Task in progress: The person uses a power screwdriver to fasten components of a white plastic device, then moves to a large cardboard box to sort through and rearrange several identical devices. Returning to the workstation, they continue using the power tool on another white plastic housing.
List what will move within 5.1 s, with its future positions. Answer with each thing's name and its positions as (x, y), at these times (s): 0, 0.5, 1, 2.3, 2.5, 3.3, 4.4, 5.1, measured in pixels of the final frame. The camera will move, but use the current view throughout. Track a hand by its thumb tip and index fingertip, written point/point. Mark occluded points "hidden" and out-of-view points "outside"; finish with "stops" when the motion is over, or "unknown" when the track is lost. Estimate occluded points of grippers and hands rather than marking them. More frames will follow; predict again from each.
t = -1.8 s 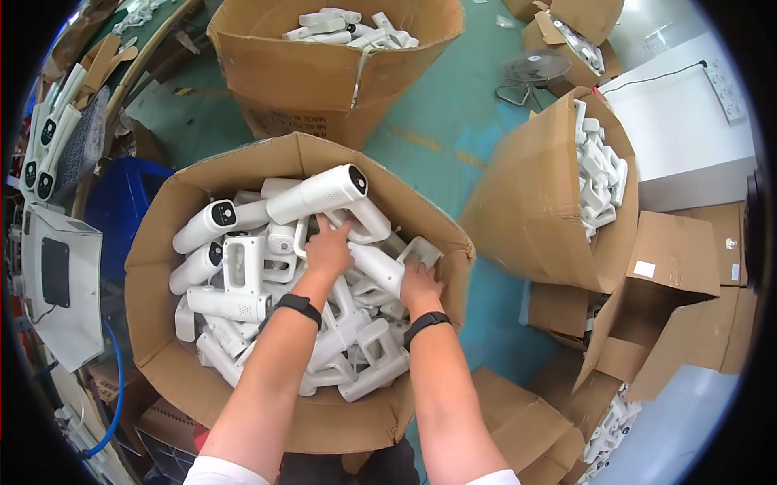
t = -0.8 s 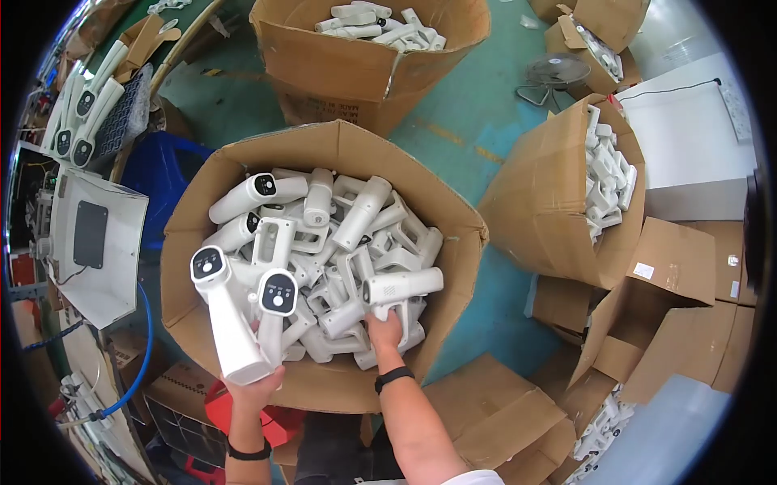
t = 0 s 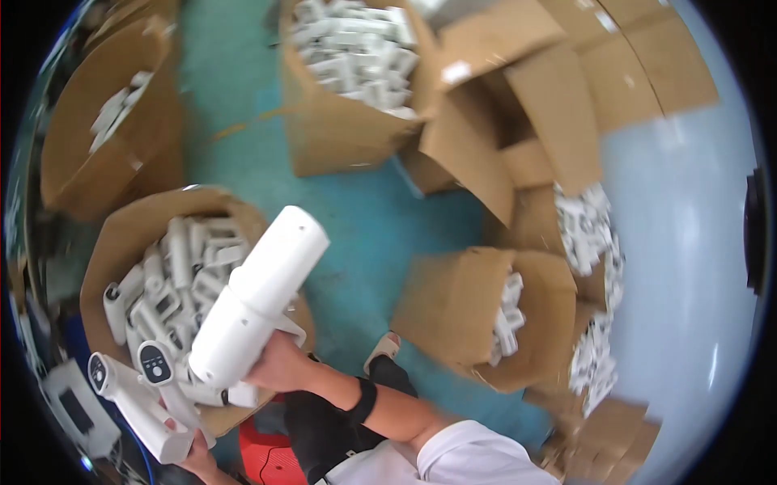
bunch of white plastic devices: (148, 403) (540, 311) hidden hidden hidden hidden hidden hidden
white plastic device with handle: (259, 301) (568, 336) (510, 343) hidden hidden hidden hidden hidden
bunch of white plastic devices: (149, 339) (149, 339) (149, 339) (149, 339) (150, 340) (145, 341) (580, 302) hidden
white plastic device with handle: hidden hidden hidden (236, 309) (233, 311) (230, 293) (552, 336) hidden
left hand: (195, 428)/(166, 417) (529, 356)/(536, 339) (501, 329)/(505, 316) (195, 354)/(189, 338) (195, 349)/(189, 335) (193, 348)/(170, 327) (545, 332)/(565, 314) (515, 314)/(526, 307)
right hand: (242, 370)/(234, 335) (542, 333)/(546, 327) (520, 330)/(521, 328) (221, 292)/(227, 273) (223, 292)/(227, 273) (222, 283)/(222, 269) (560, 337)/(564, 335) (542, 336)/(538, 332)

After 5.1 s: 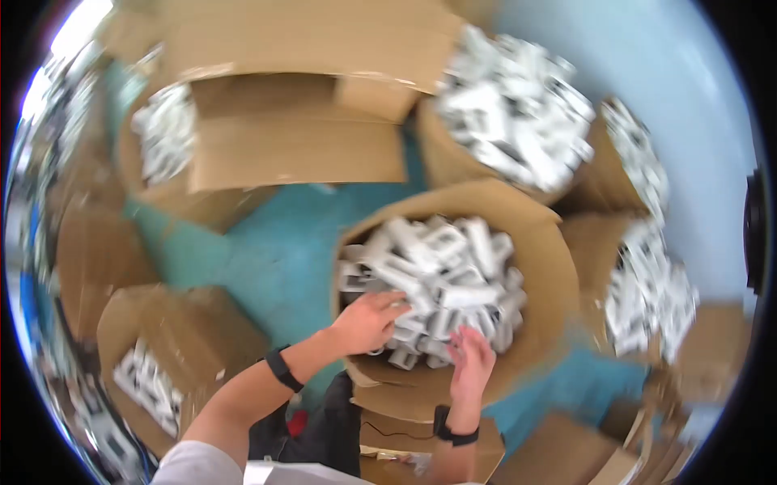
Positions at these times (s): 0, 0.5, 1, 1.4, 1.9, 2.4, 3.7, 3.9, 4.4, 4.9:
bunch of white plastic devices: hidden hidden (164, 368) (164, 368) (164, 368) (171, 365) (106, 404) (94, 370) (447, 298) (449, 274)
bunch of white plastic devices: hidden hidden (209, 387) (209, 387) (209, 384) (209, 382) (134, 376) (163, 371) (524, 309) (521, 306)
left hand: (383, 319)/(403, 304) (163, 387)/(159, 383) (189, 390)/(168, 373) (180, 381)/(166, 367) (178, 368)/(168, 360) (175, 350)/(174, 360) (117, 419)/(119, 417) (113, 398)/(113, 391) (450, 364)/(450, 346) (468, 328)/(474, 305)
right hand: (467, 340)/(467, 330) (166, 389)/(165, 380) (200, 380)/(195, 351) (209, 382)/(199, 354) (208, 376)/(207, 364) (207, 381)/(213, 371) (152, 397)/(158, 384) (196, 408)/(201, 390) (493, 320)/(490, 317) (501, 339)/(503, 331)

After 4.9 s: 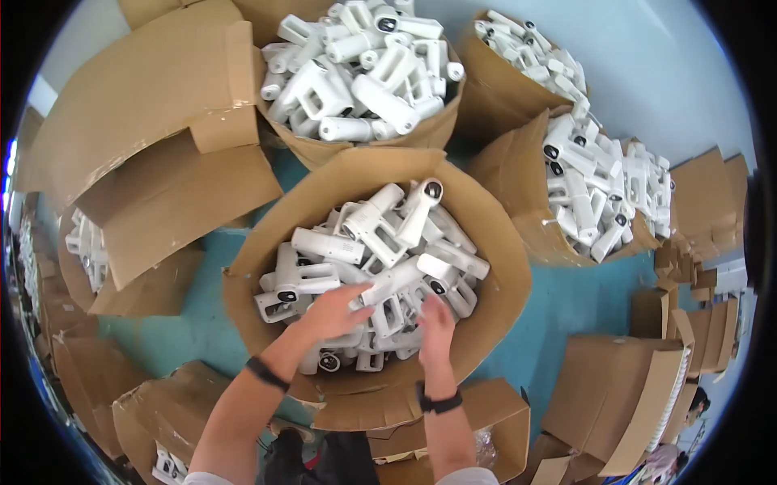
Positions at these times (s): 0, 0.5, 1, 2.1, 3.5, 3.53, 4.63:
bunch of white plastic devices: (162, 446) (162, 446) (162, 446) (161, 439) (124, 481) (118, 480) (326, 366)
white plastic device with handle: hidden hidden (142, 428) (163, 397) (139, 470) (134, 470) (357, 386)
left hand: (367, 313)/(365, 286) (156, 445)/(150, 438) (190, 478)/(187, 482) (167, 439)/(175, 449) outside outside (314, 382)/(300, 363)
right hand: (422, 305)/(426, 295) (185, 451)/(176, 438) (160, 457)/(162, 444) (158, 412)/(153, 393) outside/(151, 463) outside/(145, 464) (355, 379)/(366, 358)

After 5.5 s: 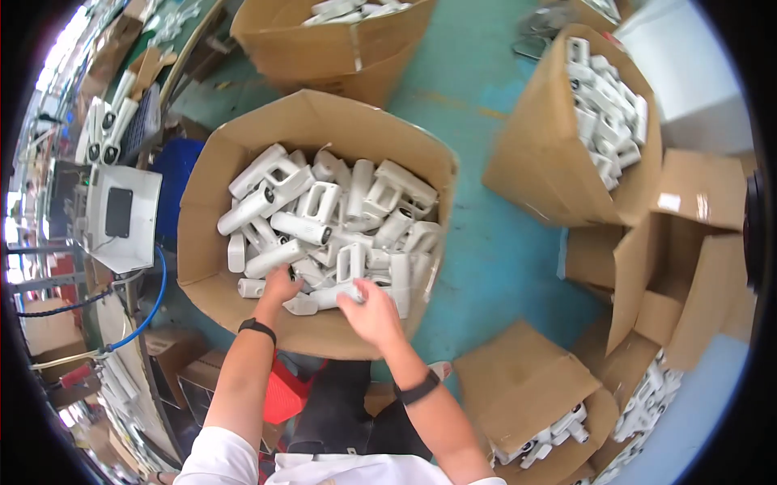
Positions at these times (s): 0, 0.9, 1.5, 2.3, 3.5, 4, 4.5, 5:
bunch of white plastic devices: (340, 281) (340, 281) (344, 272) (326, 262) (555, 443) hidden hidden hidden
white plastic device with handle: (397, 281) (397, 281) (412, 286) (369, 293) (520, 465) hidden hidden hidden
left hand: (303, 279)/(289, 264) (342, 246)/(350, 212) (376, 279)/(355, 276) (350, 279)/(336, 262) (523, 458)/(534, 452) (500, 448)/(505, 433) (266, 407)/(266, 399) (229, 414)/(230, 411)
right hand: (347, 298)/(364, 284) (358, 286)/(388, 274) (395, 294)/(397, 305) (381, 276)/(377, 278) (511, 456)/(509, 456) (525, 463)/(526, 456) (375, 454)/(378, 435) (226, 419)/(219, 403)

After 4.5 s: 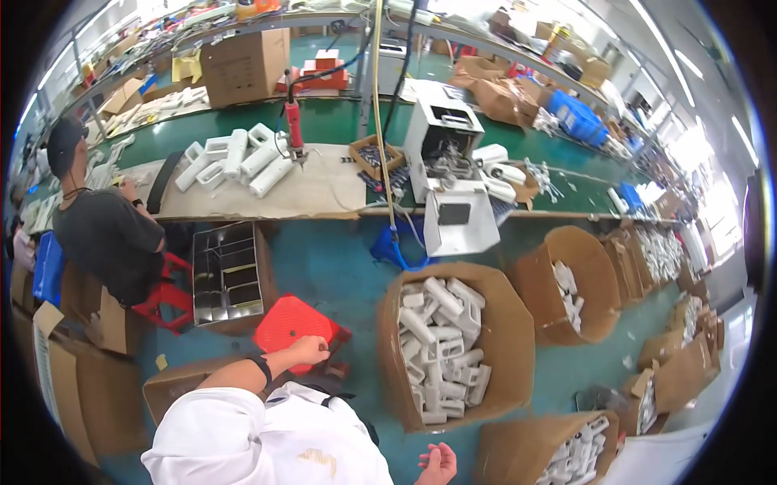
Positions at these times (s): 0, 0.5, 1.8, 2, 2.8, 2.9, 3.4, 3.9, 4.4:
white plastic housing with handle: (271, 176) (271, 176) (327, 143) (374, 142) (362, 141) stops
white plastic housing with handle: (261, 153) (261, 153) (261, 153) (261, 153) (296, 169) (303, 175) (307, 179) stops
white plastic housing with handle: (232, 150) (232, 150) (232, 150) (232, 150) (232, 150) (232, 150) (246, 138) (209, 149) (205, 151)
red power screwdriver: (294, 126) (294, 126) (341, 149) (347, 155) (339, 146) (343, 146) (364, 149) (349, 143) (345, 143)
left hand: (328, 356)/(326, 351) (281, 310)/(277, 307) (319, 176)/(319, 153) (371, 175)/(370, 154) (313, 202)/(311, 184) (308, 181)/(303, 169) (261, 151)/(261, 143) (222, 175)/(218, 162) (217, 170)/(208, 158)
right hand: (435, 449)/(441, 443) (424, 371)/(426, 362) (337, 153)/(356, 145) (340, 159)/(359, 154) (324, 150)/(334, 141) (330, 150)/(339, 142) (349, 155)/(364, 148) (337, 145)/(346, 141) (333, 146)/(344, 142)

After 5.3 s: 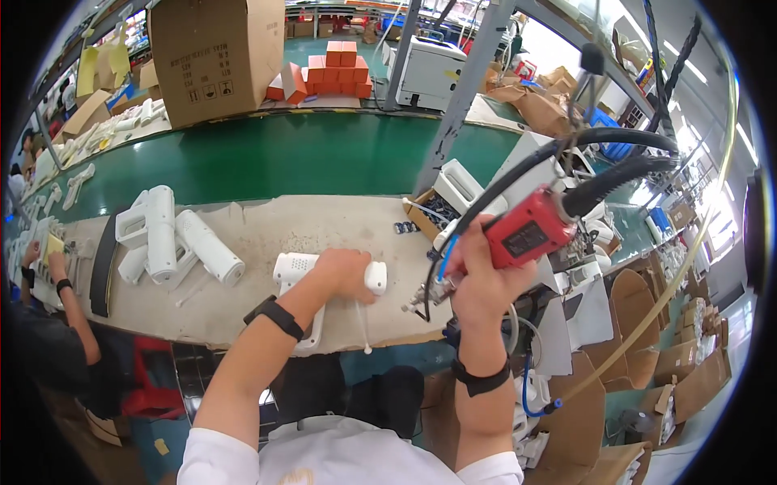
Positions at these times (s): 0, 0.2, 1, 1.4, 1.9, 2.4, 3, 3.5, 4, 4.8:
white plastic housing with handle: (318, 281) (318, 281) (319, 282) (319, 282) (330, 288) (332, 288) (344, 275) (348, 276) (358, 284) (363, 283)
red power screwdriver: (516, 238) (465, 201) (458, 201) (461, 213) (450, 178) (368, 171) (403, 188) (415, 164) (369, 157) (366, 172)
left hand: (371, 299)/(361, 267) (375, 296)/(360, 271) (375, 293)/(359, 267) (375, 297)/(359, 264) (336, 310)/(320, 270) (344, 311)/(325, 265) (351, 299)/(331, 254) (336, 289)/(305, 251) (348, 295)/(324, 259) (353, 300)/(322, 249)
right hand: (469, 220)/(475, 217) (424, 194)/(426, 192) (416, 190)/(416, 191) (414, 203)/(414, 205) (389, 168)/(392, 172) (336, 168)/(338, 177) (359, 188)/(360, 190) (358, 157)/(359, 159) (331, 157)/(335, 164) (321, 176)/(325, 180)

